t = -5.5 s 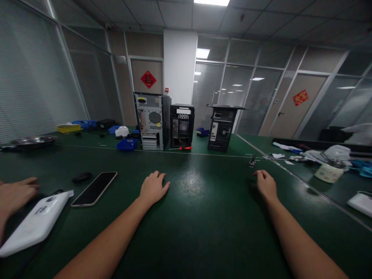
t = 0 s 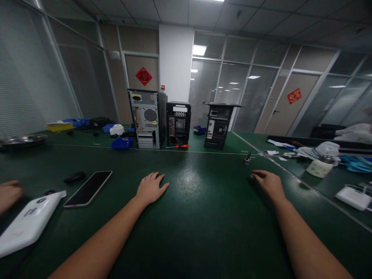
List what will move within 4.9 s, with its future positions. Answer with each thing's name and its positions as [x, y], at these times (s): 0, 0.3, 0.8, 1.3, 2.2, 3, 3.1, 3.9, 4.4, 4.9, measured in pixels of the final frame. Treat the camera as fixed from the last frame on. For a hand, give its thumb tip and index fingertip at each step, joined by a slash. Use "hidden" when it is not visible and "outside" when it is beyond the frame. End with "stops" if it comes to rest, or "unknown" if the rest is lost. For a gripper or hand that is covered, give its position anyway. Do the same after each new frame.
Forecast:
small metal cylinder: [253, 178] [253, 178] [253, 178] [257, 177] [209, 182] hidden hidden hidden hidden [248, 179]
left hand: [168, 183]/[165, 174] [169, 183]/[165, 175] [169, 183]/[165, 174] [169, 183]/[165, 175] [177, 186]/[176, 182] [192, 197]/[193, 197] [194, 198]/[195, 201] [167, 182]/[164, 174] [166, 181]/[161, 173] [166, 181]/[161, 173]
right hand: [254, 175]/[253, 172] [254, 176]/[254, 174] [253, 173]/[254, 174] [251, 177]/[253, 175] [210, 187]/[208, 184] [196, 199]/[193, 191] [194, 201]/[191, 196] [238, 172]/[236, 172] [243, 171]/[244, 169] [252, 174]/[253, 172]

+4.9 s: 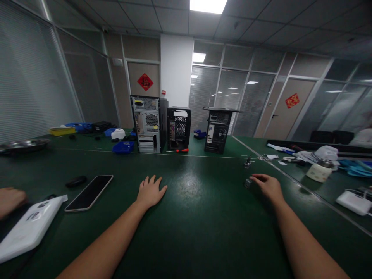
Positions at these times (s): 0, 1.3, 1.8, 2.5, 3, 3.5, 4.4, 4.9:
small metal cylinder: [248, 183] [246, 182] [248, 184] [233, 182] [196, 201] hidden hidden [250, 183]
left hand: [167, 186]/[161, 177] [167, 185]/[162, 177] [167, 186]/[162, 177] [169, 187]/[167, 180] [194, 203]/[196, 201] [193, 202]/[195, 203] [165, 184]/[162, 178] [165, 184]/[162, 179]
right hand: [252, 178]/[253, 177] [247, 179]/[245, 177] [246, 178]/[246, 178] [231, 184]/[229, 179] [196, 207]/[188, 193] [196, 204]/[194, 199] [246, 175]/[245, 177] [255, 174]/[256, 173]

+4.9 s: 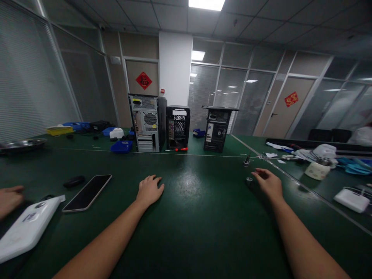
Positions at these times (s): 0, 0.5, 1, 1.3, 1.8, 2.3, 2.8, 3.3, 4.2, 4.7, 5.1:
small metal cylinder: [249, 182] [249, 181] [249, 182] [251, 181] [208, 190] [201, 189] hidden hidden [244, 181] stops
left hand: [164, 184]/[161, 178] [164, 184]/[161, 178] [164, 184]/[161, 178] [164, 184]/[161, 178] [186, 196]/[186, 192] [187, 196]/[185, 199] [192, 200]/[192, 205] [163, 183]/[160, 177] stops
right hand: [254, 172]/[255, 171] [250, 177]/[248, 175] [248, 177]/[249, 178] [246, 180]/[244, 174] [208, 195]/[205, 177] [203, 193]/[195, 185] [193, 201]/[192, 200] [240, 176]/[238, 177] [249, 174]/[247, 172] [244, 177]/[243, 177] [243, 177]/[242, 178]

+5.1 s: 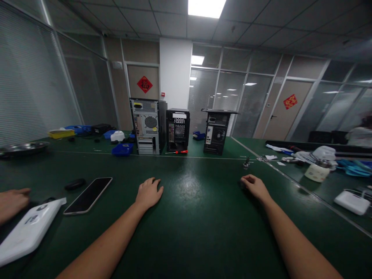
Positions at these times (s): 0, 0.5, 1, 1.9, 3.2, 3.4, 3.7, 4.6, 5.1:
small metal cylinder: [242, 184] [220, 187] [201, 191] hidden [245, 184] [246, 184] [244, 183] [245, 185] [244, 182]
left hand: [163, 186]/[160, 180] [176, 190]/[175, 189] [188, 197]/[187, 201] [173, 187]/[172, 189] unknown
right hand: [242, 179]/[242, 180] [218, 191]/[216, 174] [202, 195]/[196, 187] [229, 178]/[228, 180] [246, 177]/[246, 178] [247, 177]/[246, 177] [246, 177]/[246, 178] [243, 180]/[245, 183] [240, 183]/[239, 179]

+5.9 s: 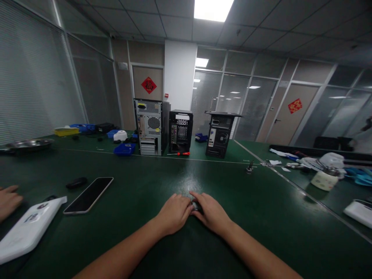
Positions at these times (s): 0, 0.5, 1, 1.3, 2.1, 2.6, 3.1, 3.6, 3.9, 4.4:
small metal cylinder: [196, 206] hidden hidden hidden [248, 189] [248, 189] [248, 189] [216, 193] [197, 204] hidden
left hand: [193, 207]/[191, 210] [191, 206]/[192, 209] [184, 198]/[182, 198] [166, 190]/[161, 182] [166, 190]/[161, 182] [166, 190]/[161, 182] [166, 190]/[161, 182] [186, 198]/[184, 198] [193, 204]/[193, 207] [194, 209]/[191, 217]
right hand: [193, 214]/[188, 194] [204, 202]/[198, 195] [211, 192]/[209, 193] [243, 182]/[240, 183] [250, 184]/[250, 184] [248, 186]/[249, 187] [249, 185]/[247, 182] [214, 198]/[213, 175] [196, 209]/[190, 187] [194, 212]/[192, 210]

